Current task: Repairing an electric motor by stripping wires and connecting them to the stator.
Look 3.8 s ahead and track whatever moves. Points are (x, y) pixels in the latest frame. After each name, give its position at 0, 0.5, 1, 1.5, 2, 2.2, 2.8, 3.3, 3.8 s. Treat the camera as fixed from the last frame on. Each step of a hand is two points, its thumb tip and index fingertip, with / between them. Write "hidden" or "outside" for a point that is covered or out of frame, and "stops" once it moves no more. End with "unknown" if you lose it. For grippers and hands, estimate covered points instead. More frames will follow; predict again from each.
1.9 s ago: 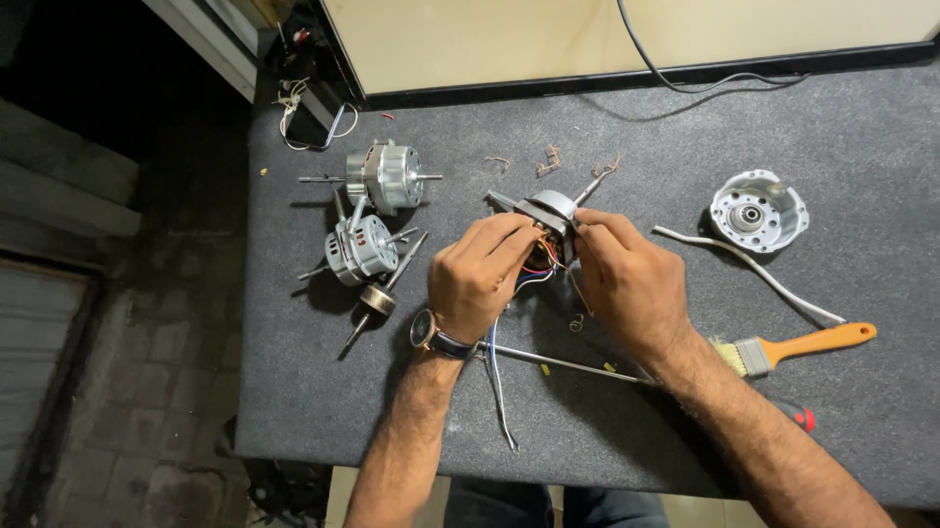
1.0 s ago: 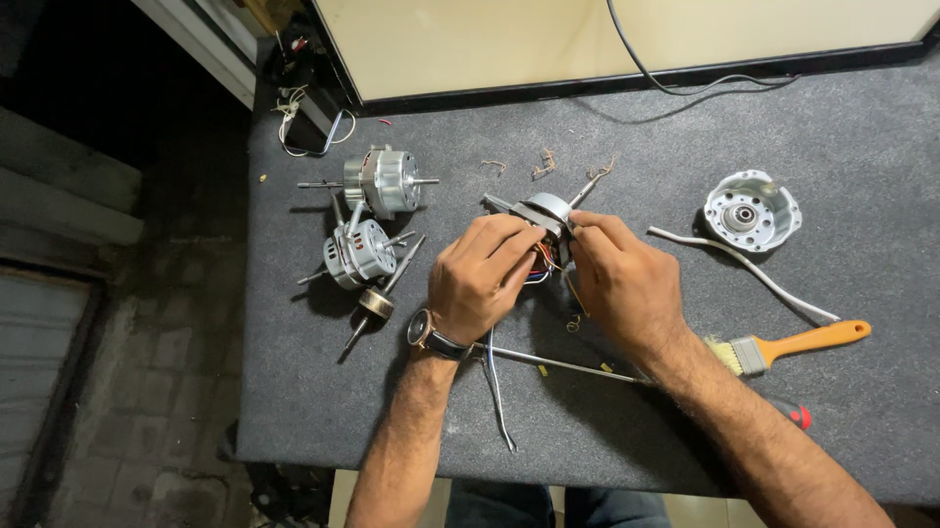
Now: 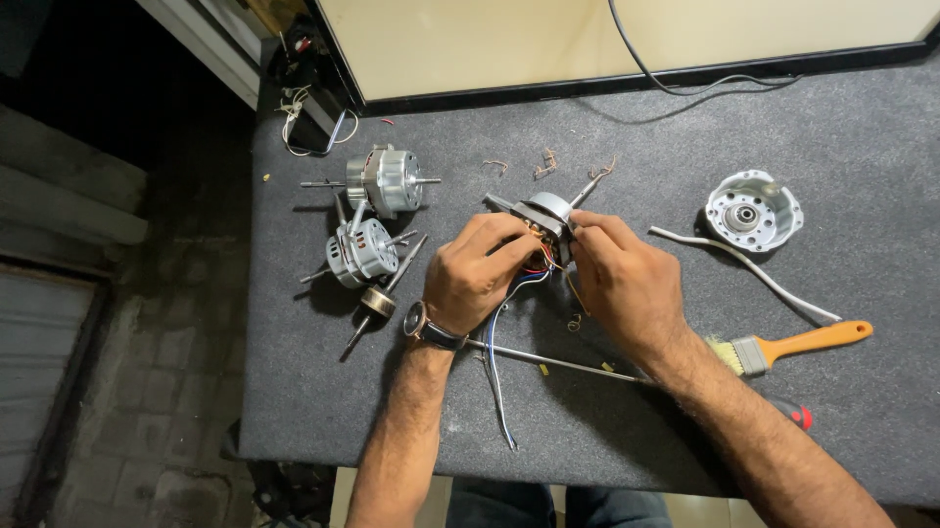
left hand: (531, 243)/(542, 241) (529, 239)/(535, 238) (519, 233)/(524, 233) (518, 236)/(514, 237) stops
right hand: (581, 241)/(576, 243) (579, 242)/(575, 243) (578, 238)/(573, 241) (563, 245)/(558, 231) (544, 251)/(541, 233) (544, 247)/(540, 244) (550, 245)/(545, 250) (544, 245)/(537, 243) (561, 235)/(555, 223)

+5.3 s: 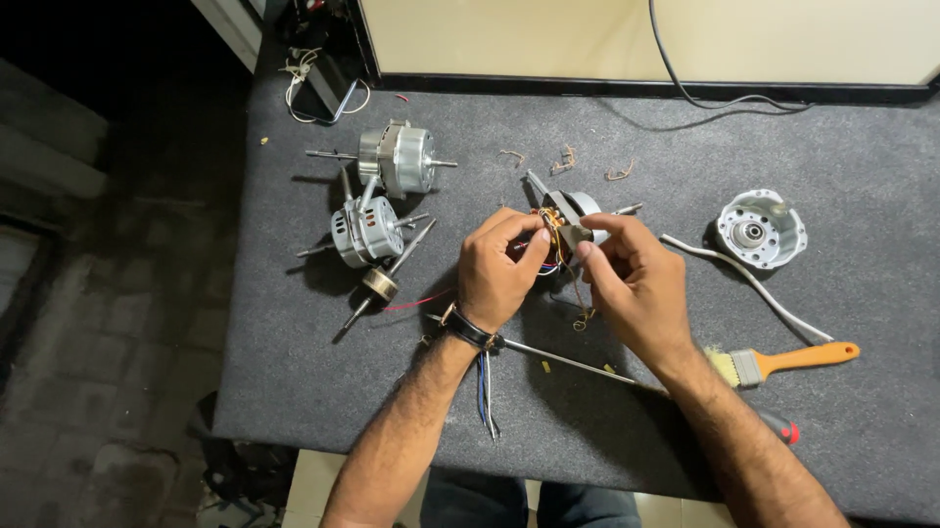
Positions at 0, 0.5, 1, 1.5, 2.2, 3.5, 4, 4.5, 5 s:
small flat metal cutter blade: (577, 233) (575, 240) (579, 231) (569, 216) (568, 216) (560, 208) (561, 206) (581, 214) (587, 208)
left hand: (543, 230)/(548, 227) (545, 232)/(548, 229) (547, 232)/(549, 231) (546, 234)/(546, 234) (546, 234)/(546, 235) (551, 238)/(549, 238) (550, 235)/(547, 237) (541, 236)/(540, 240) (512, 223)/(516, 233)
right hand: (589, 246)/(584, 222) (587, 250)/(580, 233) (589, 246)/(590, 216) (574, 241)/(563, 227) (579, 245)/(565, 241) (572, 231)/(555, 233) (569, 231)/(553, 226) (594, 222)/(593, 189) (606, 221)/(603, 191)

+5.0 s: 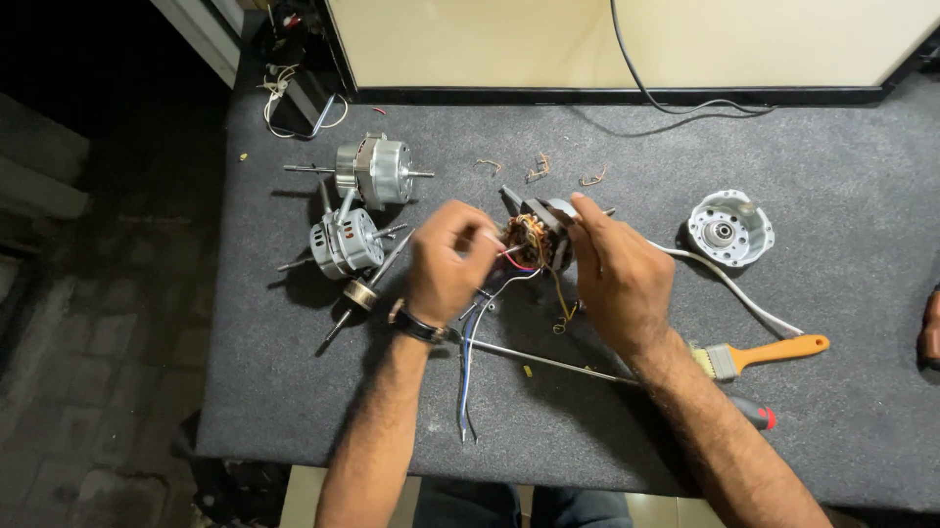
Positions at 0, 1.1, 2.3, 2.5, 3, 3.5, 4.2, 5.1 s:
open electric motor with copper stator windings and lead wires: (545, 235) (549, 235) (541, 239) (540, 238) (541, 243) (547, 247) (519, 233) (521, 234)
small flat metal cutter blade: (558, 213) (560, 213) (557, 218) (559, 220) (567, 222) (571, 224) (562, 230) (555, 237)
left hand: (488, 229)/(492, 239) (539, 256)/(528, 221) (513, 236)/(528, 226) (506, 232)/(523, 227) (529, 255)/(527, 205) (531, 258)/(525, 222) (544, 261)/(498, 201) (551, 269)/(502, 193)
right hand: (577, 224)/(573, 195) (573, 225)/(571, 199) (572, 229)/(571, 200) (571, 228)/(570, 199) (577, 228)/(576, 220) (585, 222)/(586, 222) (576, 241)/(572, 236) (565, 249)/(557, 242)

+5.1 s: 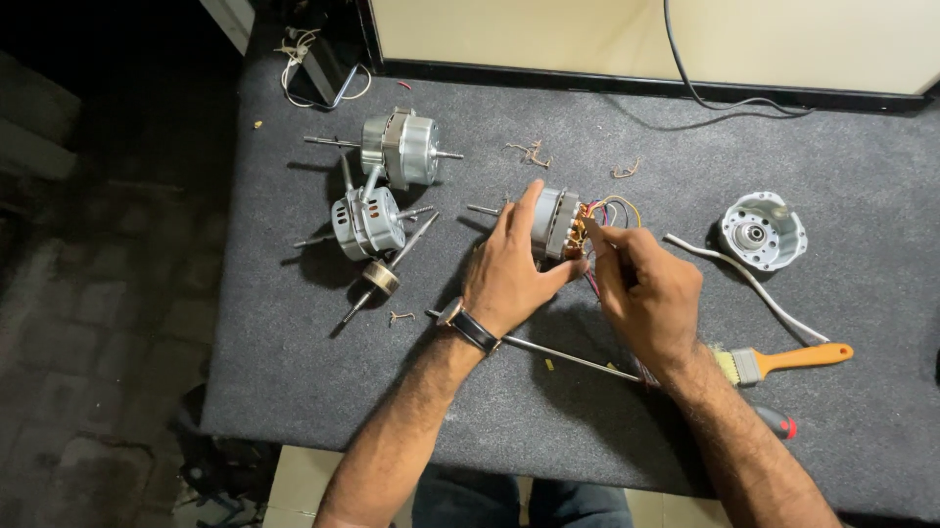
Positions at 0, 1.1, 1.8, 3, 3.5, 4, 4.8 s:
right hand: (602, 243)/(595, 235) (621, 241)/(616, 246) (615, 243)/(610, 240) (622, 232)/(620, 224) (615, 244)/(613, 235) stops

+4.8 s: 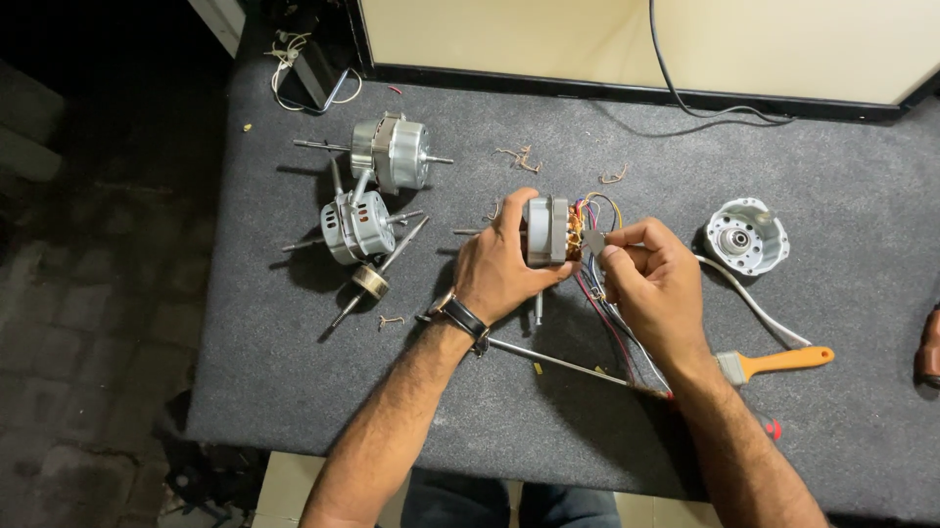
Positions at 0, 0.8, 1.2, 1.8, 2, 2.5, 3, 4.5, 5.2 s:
small flat metal cutter blade: (595, 242) (593, 226) (587, 222) (582, 225) (581, 226) (586, 231) (593, 229) stops
right hand: (608, 251)/(605, 240) (604, 237)/(603, 226) (600, 232)/(595, 225) (594, 232)/(586, 236) (596, 232)/(589, 238) (601, 241)/(593, 240) (608, 244)/(603, 241) (604, 238)/(601, 234) (592, 236)/(588, 243)

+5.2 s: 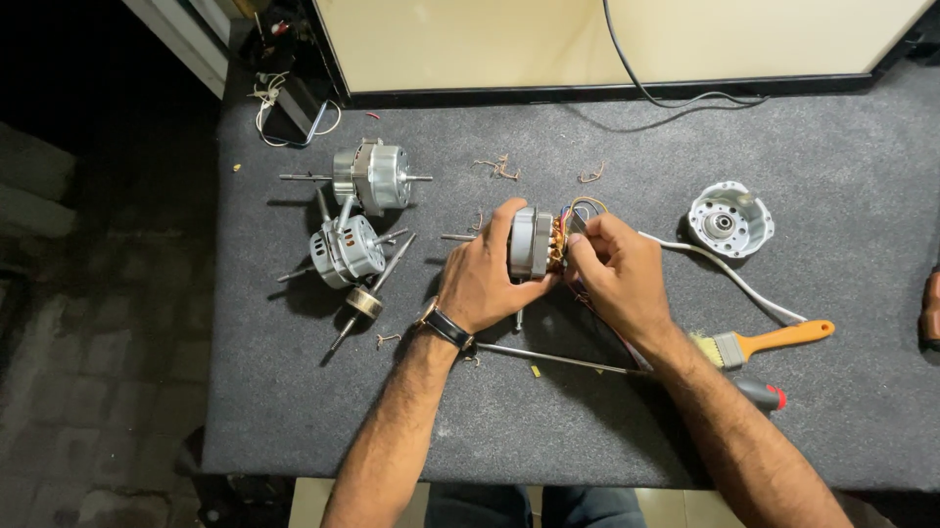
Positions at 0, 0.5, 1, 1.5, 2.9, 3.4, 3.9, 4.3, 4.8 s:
open electric motor with copper stator windings and lead wires: (535, 243) (533, 238) (519, 228) (518, 228) (520, 241) (517, 246) (514, 242) (512, 243) (503, 243)
small flat metal cutter blade: (574, 226) (571, 252) (573, 229) (559, 240) (550, 248) (538, 259) stops
left hand: (548, 280)/(524, 202) (548, 274)/(523, 193) (534, 259)/(511, 189) (528, 257)/(515, 193) (515, 239)/(520, 217) (503, 264)/(526, 228) (488, 254)/(492, 243) (488, 254)/(494, 244) (485, 257)/(469, 182)
right hand: (573, 237)/(570, 244) (573, 253)/(578, 255) (574, 243)/(572, 234) (559, 254)/(556, 247) (561, 255)/(560, 255) (550, 267)/(549, 264) (546, 268)/(549, 265) stops

